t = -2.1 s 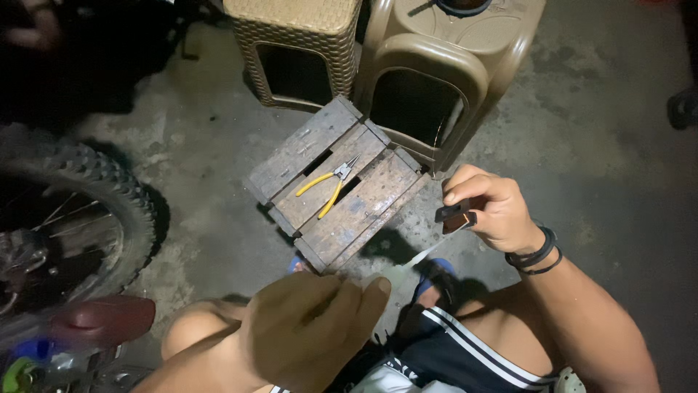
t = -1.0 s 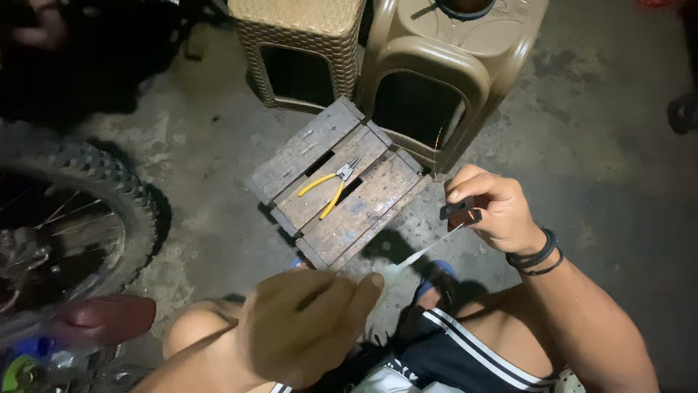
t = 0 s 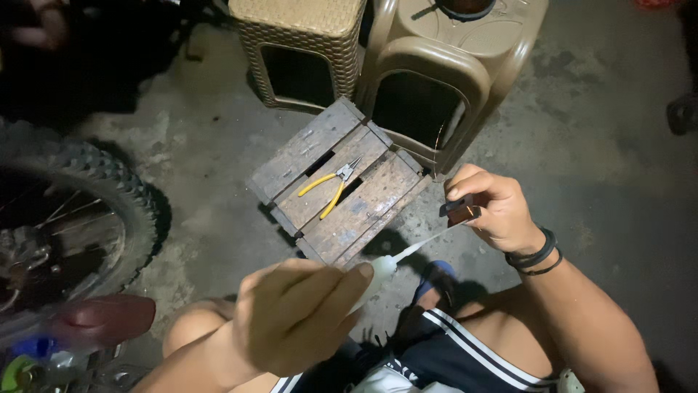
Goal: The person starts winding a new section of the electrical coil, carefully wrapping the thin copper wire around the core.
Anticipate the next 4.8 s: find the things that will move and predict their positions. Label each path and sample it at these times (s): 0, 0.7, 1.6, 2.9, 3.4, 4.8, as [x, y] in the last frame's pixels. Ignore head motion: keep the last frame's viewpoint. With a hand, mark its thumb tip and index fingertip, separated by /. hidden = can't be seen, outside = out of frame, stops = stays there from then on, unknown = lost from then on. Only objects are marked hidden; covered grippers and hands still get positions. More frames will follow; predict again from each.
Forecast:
black bobbin with copper wire coil: [460, 210] [460, 212] [460, 212] [462, 205] [467, 185] [461, 172]
white glue bottle with long nozzle: [369, 277] [370, 273] [371, 274] [355, 282] [304, 223] [362, 218]
left hand: [362, 303]/[363, 274] [361, 287]/[370, 267] [363, 296]/[369, 270] [354, 307]/[352, 273] [311, 232]/[299, 212] [364, 230]/[357, 213]
right hand: [469, 216]/[453, 198] [465, 218]/[453, 200] [466, 219]/[454, 199] [467, 218]/[456, 194] [474, 194]/[461, 176] [481, 179]/[452, 149]

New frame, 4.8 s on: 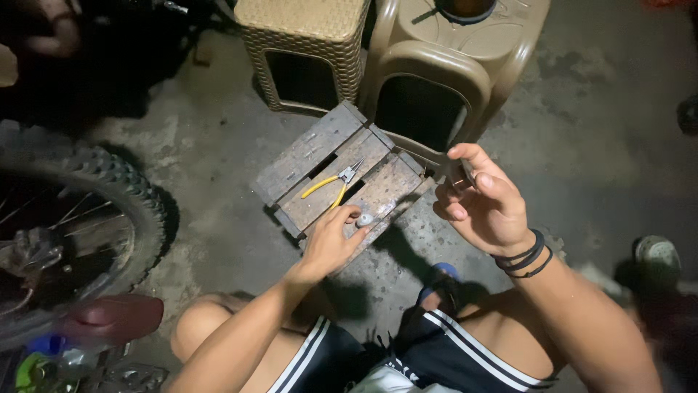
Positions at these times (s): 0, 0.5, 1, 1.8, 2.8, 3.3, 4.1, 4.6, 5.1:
black bobbin with copper wire coil: [460, 175] [406, 192] [382, 196] [357, 185] [368, 196] [370, 201] stops
white glue bottle with long nozzle: [364, 221] [354, 219] [354, 219] [354, 219] [430, 191] [472, 187] [468, 205] [460, 202] [457, 203]
left hand: [366, 232]/[359, 215] [366, 210]/[361, 174] [371, 201]/[378, 182] [350, 193]/[351, 176] [364, 206]/[360, 188] [361, 212]/[359, 195] stops
right hand: [480, 182]/[451, 152] [422, 190]/[400, 169] [408, 185]/[386, 176] [382, 234]/[383, 206] [442, 211]/[452, 185] [485, 212]/[492, 189] [481, 234]/[490, 203] [477, 232]/[484, 205] [475, 230]/[482, 206]

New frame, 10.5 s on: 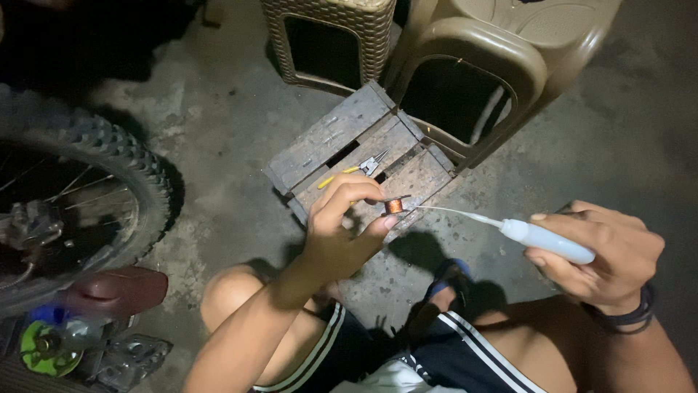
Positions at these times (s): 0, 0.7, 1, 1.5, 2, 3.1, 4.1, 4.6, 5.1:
white glue bottle with long nozzle: [548, 241] [551, 251] [538, 254] [531, 252] [528, 250] [535, 248] [534, 251] [537, 256] [542, 254]
left hand: [392, 217]/[383, 199] [387, 222]/[386, 200] [398, 226]/[391, 203] [404, 230]/[396, 208] [404, 228]/[397, 207] [405, 224]/[397, 205] [402, 225]/[396, 205] [397, 231]/[397, 207] [397, 229]/[396, 207]
right hand: [529, 247]/[542, 221] [529, 257]/[545, 227] [520, 262]/[532, 233] [510, 257]/[525, 229] [507, 251]/[523, 229] [513, 245]/[528, 228] [513, 251]/[528, 232] [518, 260]/[528, 236] [524, 258]/[529, 232]

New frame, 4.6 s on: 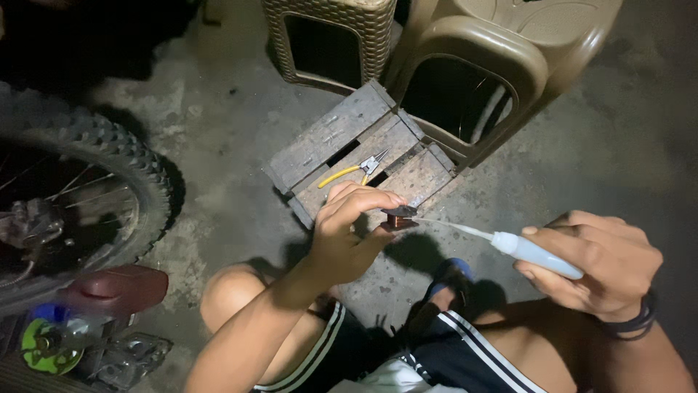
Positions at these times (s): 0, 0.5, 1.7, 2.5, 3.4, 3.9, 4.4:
white glue bottle with long nozzle: [537, 255] [542, 254] [536, 260] [540, 259] [532, 263] [532, 262] [556, 261]
right hand: [518, 260]/[528, 235] [524, 258]/[529, 232] [516, 259]/[526, 240] [520, 261]/[532, 239] [512, 261]/[522, 245] [513, 261]/[523, 244] [533, 267]/[544, 237]

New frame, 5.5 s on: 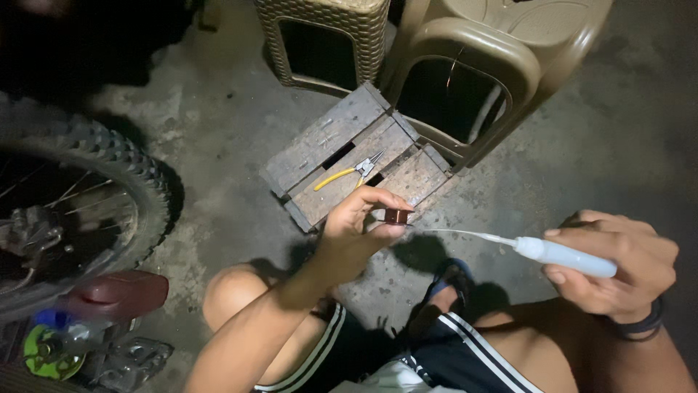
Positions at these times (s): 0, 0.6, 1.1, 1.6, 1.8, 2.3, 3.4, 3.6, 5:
white glue bottle with long nozzle: [565, 257] [553, 265] [540, 265] [534, 264] [535, 265] [545, 263] [551, 263] [536, 260] [545, 259]
right hand: [549, 263]/[556, 234] [535, 266]/[544, 243] [522, 268]/[534, 246] [516, 269]/[525, 245] [516, 263]/[524, 247] [526, 263]/[536, 243] [529, 262]/[540, 241] [519, 263]/[527, 240] [526, 262]/[538, 235]

